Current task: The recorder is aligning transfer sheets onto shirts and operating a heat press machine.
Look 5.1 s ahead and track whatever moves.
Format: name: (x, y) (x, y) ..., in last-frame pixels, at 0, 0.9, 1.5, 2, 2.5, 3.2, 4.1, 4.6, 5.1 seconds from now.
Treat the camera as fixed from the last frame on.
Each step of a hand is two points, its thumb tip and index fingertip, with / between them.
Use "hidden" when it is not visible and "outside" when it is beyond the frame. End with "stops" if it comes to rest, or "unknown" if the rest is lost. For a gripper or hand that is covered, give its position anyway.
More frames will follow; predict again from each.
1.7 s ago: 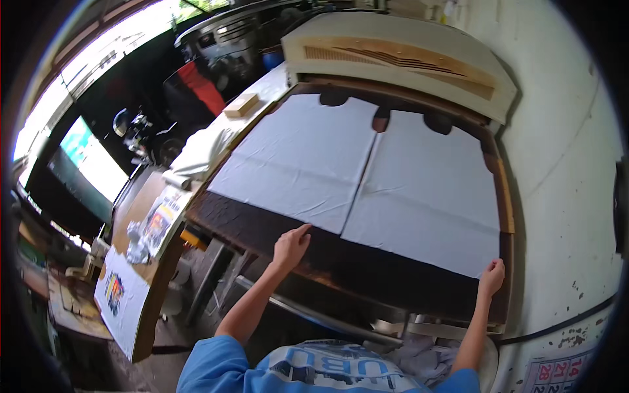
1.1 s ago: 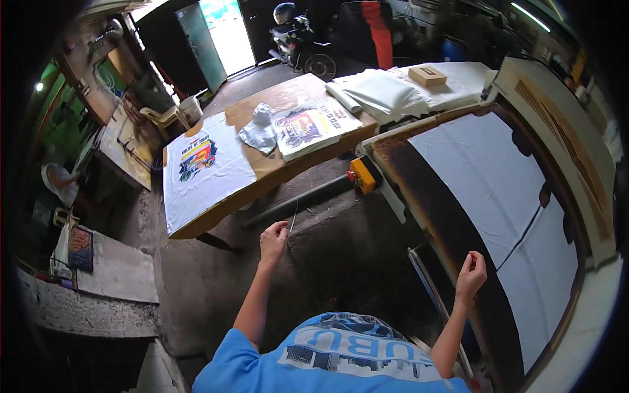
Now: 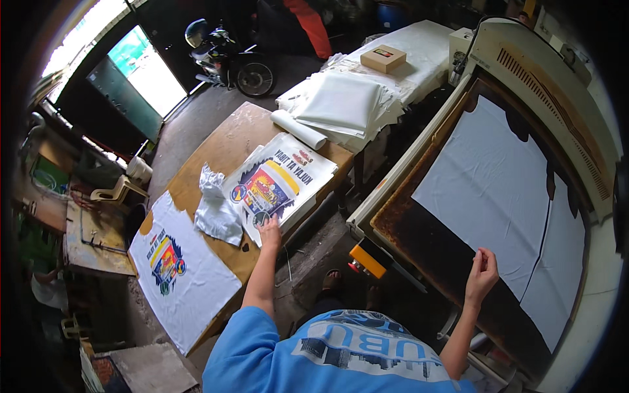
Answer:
printed transfer sheet: (278, 183) (344, 161) (540, 115) (506, 170) (504, 173) (507, 171) (504, 172) (508, 165) (508, 165)
left hand: (279, 229)/(275, 215) (306, 139)/(311, 123) (503, 74)/(499, 50) (473, 159)/(465, 141) (465, 165)/(469, 157) (469, 180)/(473, 170) (468, 176)/(473, 160) (277, 231)/(274, 221) (275, 232)/(272, 226)
right hand: (483, 252)/(481, 250) (391, 212)/(353, 209) (579, 192)/(578, 183) (525, 220)/(524, 218) (522, 220)/(520, 216) (525, 219)/(526, 218) (524, 226)/(525, 222) (517, 279)/(517, 275) (460, 282)/(461, 276)

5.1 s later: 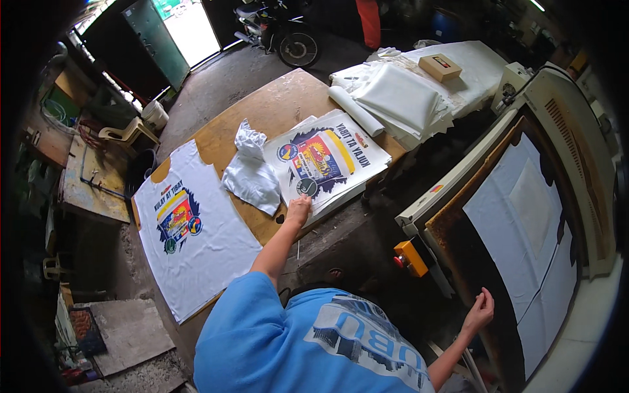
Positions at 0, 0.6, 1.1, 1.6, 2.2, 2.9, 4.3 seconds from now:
printed transfer sheet: (324, 160) (326, 156) (363, 155) (566, 341) (560, 348) (553, 318) (560, 303)
left hand: (310, 210)/(308, 203) (301, 189)/(299, 190) (384, 165)/(380, 157) (551, 357)/(556, 350) (583, 335)/(587, 328) (538, 304)/(536, 299) (538, 294)/(541, 287)
right hand: (486, 294)/(486, 289) (475, 330)/(476, 324) (471, 342)/(471, 337) (484, 374)/(472, 360) (523, 370)/(518, 357) (540, 342)/(540, 341) (548, 330)/(551, 328)

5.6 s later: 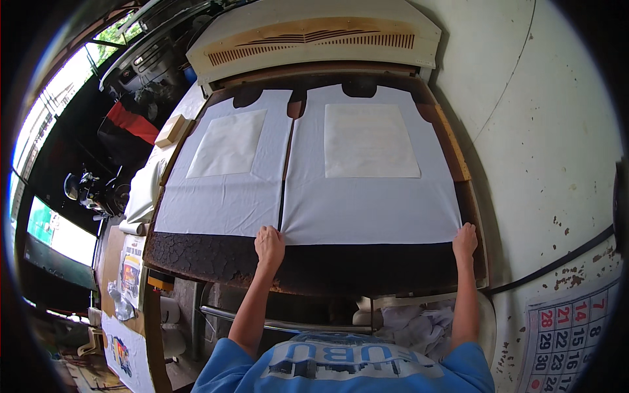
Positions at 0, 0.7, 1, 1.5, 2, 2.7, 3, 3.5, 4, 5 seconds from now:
printed transfer sheet: (369, 141) (369, 141) (368, 139) (355, 138) (355, 138) (355, 138) (355, 138) (355, 138) (355, 138) hidden
heat press sliding tray with handle: (300, 177) (300, 177) (300, 177) (300, 177) (288, 187) (286, 181) (287, 169) (290, 136) (295, 110) (282, 86)
plain white sleeveless shirt: (371, 169) (371, 167) (371, 165) (357, 163) stops
left hand: (278, 234)/(274, 234) (338, 191)/(329, 170) (337, 188)/(328, 170) (330, 215)/(327, 197) (238, 295)/(241, 292) (243, 285)/(245, 283) (245, 256)/(246, 255) (229, 234)/(229, 227) (209, 242)/(208, 235) (207, 219)/(214, 230)

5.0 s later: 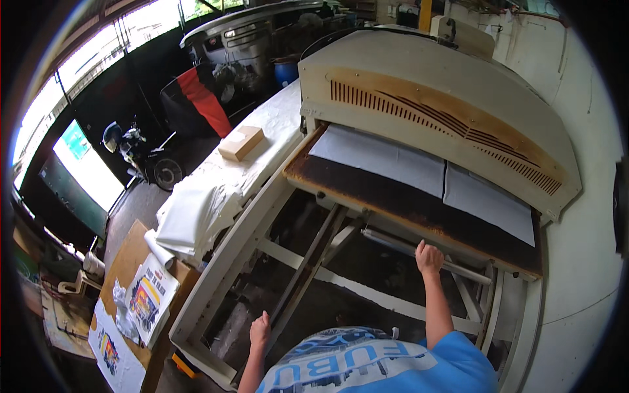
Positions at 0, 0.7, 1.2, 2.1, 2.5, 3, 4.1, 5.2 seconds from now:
heat press sliding tray with handle: (428, 192) (415, 180) (403, 158) (398, 150) (397, 147) (397, 147) hidden hidden
left hand: (264, 311)/(267, 320) (265, 309)/(267, 317) (260, 313)/(264, 323) (257, 320)/(260, 329) (256, 322)/(258, 331) (263, 317)/(264, 325) outside outside
right hand: (423, 241)/(425, 254) (429, 197)/(433, 205) (429, 179)/(433, 181) (427, 170)/(435, 169) (429, 172)/(436, 168) (432, 170)/(439, 166) (267, 303)/(275, 298) (291, 295)/(299, 296)

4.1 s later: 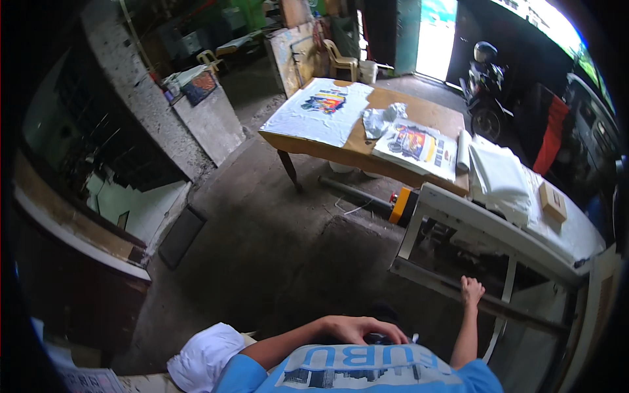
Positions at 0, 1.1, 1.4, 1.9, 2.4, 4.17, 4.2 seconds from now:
curled white transfer paper: (464, 150) (464, 150) (464, 150) (464, 150) (464, 150) (419, 151) (420, 153)
left hand: (369, 358)/(401, 347) (358, 231)/(361, 241) (361, 223)/(362, 232) (352, 155)/(355, 155) (384, 161)/(390, 163) (406, 119)/(408, 117) (407, 120)/(409, 119)
right hand: (465, 278)/(466, 283) (472, 298)/(468, 305) (478, 279)/(476, 285) (454, 214)/(466, 219) (454, 204)/(459, 203) (424, 176)/(424, 184) (425, 176)/(427, 186)

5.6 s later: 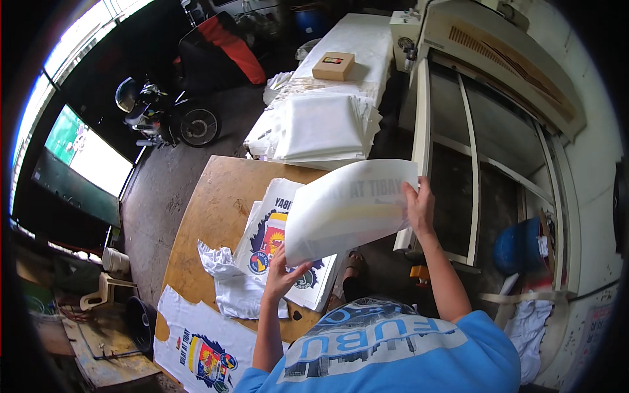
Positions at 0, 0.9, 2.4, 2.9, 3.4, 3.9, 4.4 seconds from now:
curled white transfer paper: (349, 206) (324, 145) (318, 123) (321, 125) (314, 119) (320, 120) (313, 126)
left hand: (308, 261)/(305, 248) (286, 161)/(287, 163) (298, 216)/(292, 204) (306, 229)/(297, 216) (246, 218)/(226, 225) (255, 221)/(227, 222) (253, 224)/(225, 225)
right hand: (409, 182)/(413, 182) (370, 132)/(371, 116) (312, 155)/(305, 137) (309, 161)/(300, 145) (296, 140)/(293, 123) (306, 143)/(303, 132) (311, 89)/(312, 77)

